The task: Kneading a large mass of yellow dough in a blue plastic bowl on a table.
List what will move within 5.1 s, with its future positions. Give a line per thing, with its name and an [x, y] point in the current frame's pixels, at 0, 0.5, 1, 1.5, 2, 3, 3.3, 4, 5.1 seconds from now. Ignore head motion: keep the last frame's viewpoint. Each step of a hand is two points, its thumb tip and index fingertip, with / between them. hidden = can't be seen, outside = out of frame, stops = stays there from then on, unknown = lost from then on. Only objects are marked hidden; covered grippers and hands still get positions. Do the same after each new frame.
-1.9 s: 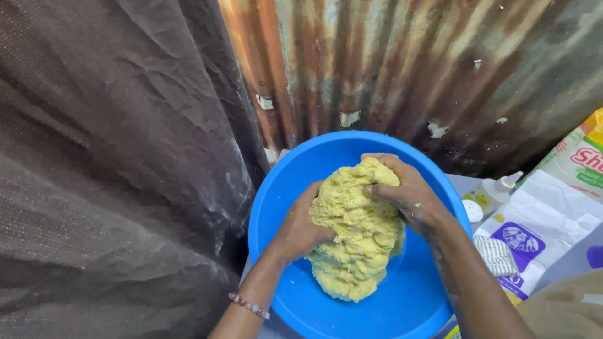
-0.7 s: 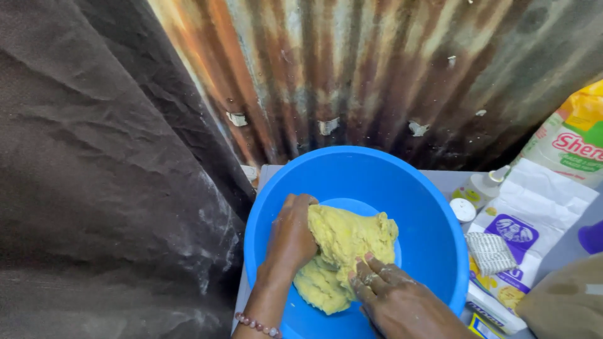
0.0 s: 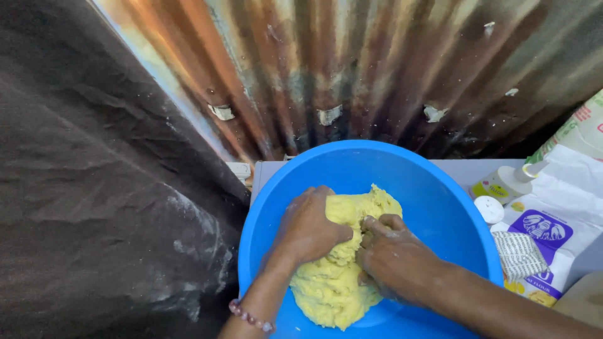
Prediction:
yellow dough: [345, 256] [345, 242] [333, 248] [341, 231] [346, 235] [355, 256] [354, 267] [372, 247] [362, 250]
left hand: [349, 228]/[333, 193] [385, 321]/[353, 265] [359, 309]/[351, 283] [337, 283]/[340, 289] [376, 273]/[358, 260] [350, 244]/[346, 181] [341, 241]/[342, 175] [363, 233]/[345, 186] [317, 226]/[326, 192]
right hand: [360, 277]/[374, 264] [380, 234]/[381, 235] [384, 236]/[381, 237] [375, 245]/[365, 233] [392, 206]/[406, 193] [347, 171]/[355, 205] [335, 220]/[352, 195] [383, 212]/[384, 180] [391, 311]/[377, 281]

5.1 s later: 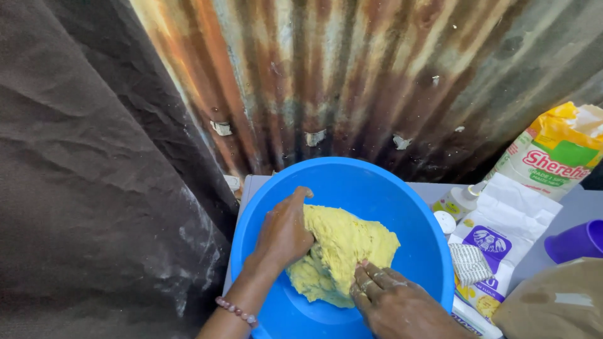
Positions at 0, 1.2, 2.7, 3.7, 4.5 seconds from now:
yellow dough: [341, 252] [340, 239] [328, 244] [333, 286] [333, 286]
left hand: [303, 229]/[313, 199] [349, 270]/[324, 234] [337, 302]/[327, 281] [373, 283]/[371, 256] [340, 264]/[342, 263]
right hand: [365, 311]/[353, 285] [362, 250]/[365, 251] [357, 277]/[334, 260] [384, 242]/[386, 300] [392, 235]/[343, 227]

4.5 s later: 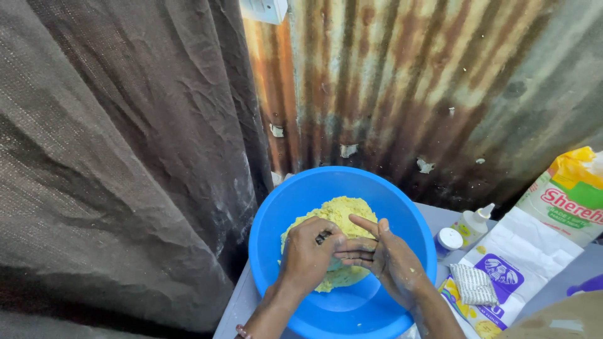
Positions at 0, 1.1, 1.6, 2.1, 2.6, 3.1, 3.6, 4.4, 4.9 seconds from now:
left hand: [339, 235]/[341, 237] [355, 235]/[355, 232] [333, 217]/[341, 206] [371, 206]/[366, 191] [350, 201]/[358, 196] [324, 186]/[346, 180] [305, 188]/[339, 187] [319, 179]/[340, 172] [302, 174]/[319, 169]
right hand: [383, 218]/[350, 216] [410, 214]/[366, 210] [418, 207]/[370, 200] [353, 221]/[353, 199] [368, 184]/[359, 177] [335, 182]/[336, 166] [326, 217]/[330, 197] [341, 209]/[338, 219] [344, 211]/[336, 207]

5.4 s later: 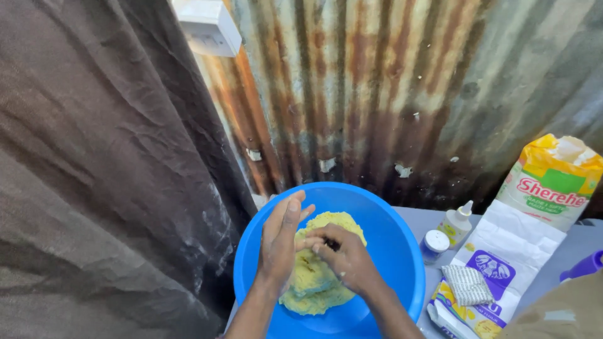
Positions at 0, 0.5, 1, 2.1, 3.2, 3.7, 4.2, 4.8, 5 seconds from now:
left hand: [293, 205]/[303, 191] [286, 206]/[305, 199] [283, 213]/[309, 206] [311, 224]/[329, 210] [318, 212]/[325, 202] [316, 205]/[317, 227] [309, 202]/[315, 202] [313, 212]/[312, 206] [301, 195]/[317, 201]
right hand: [311, 243]/[304, 240] [321, 232]/[319, 237] [339, 222]/[332, 207] [317, 222]/[323, 190] [367, 213]/[310, 204] [298, 236]/[318, 219] [294, 300]/[301, 258] [295, 278]/[292, 225] [288, 293]/[292, 247]

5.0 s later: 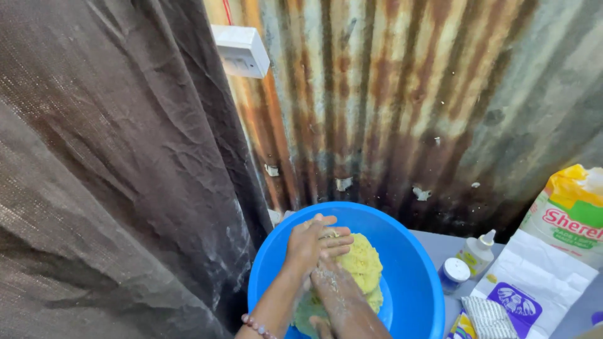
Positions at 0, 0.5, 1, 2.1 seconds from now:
left hand: [322, 216]/[337, 223] [315, 224]/[333, 220] [299, 231]/[332, 235] [353, 296]/[358, 291]
right hand: [306, 315]/[312, 268] [326, 241]/[328, 212] [316, 282]/[319, 245] [311, 253]/[302, 302]

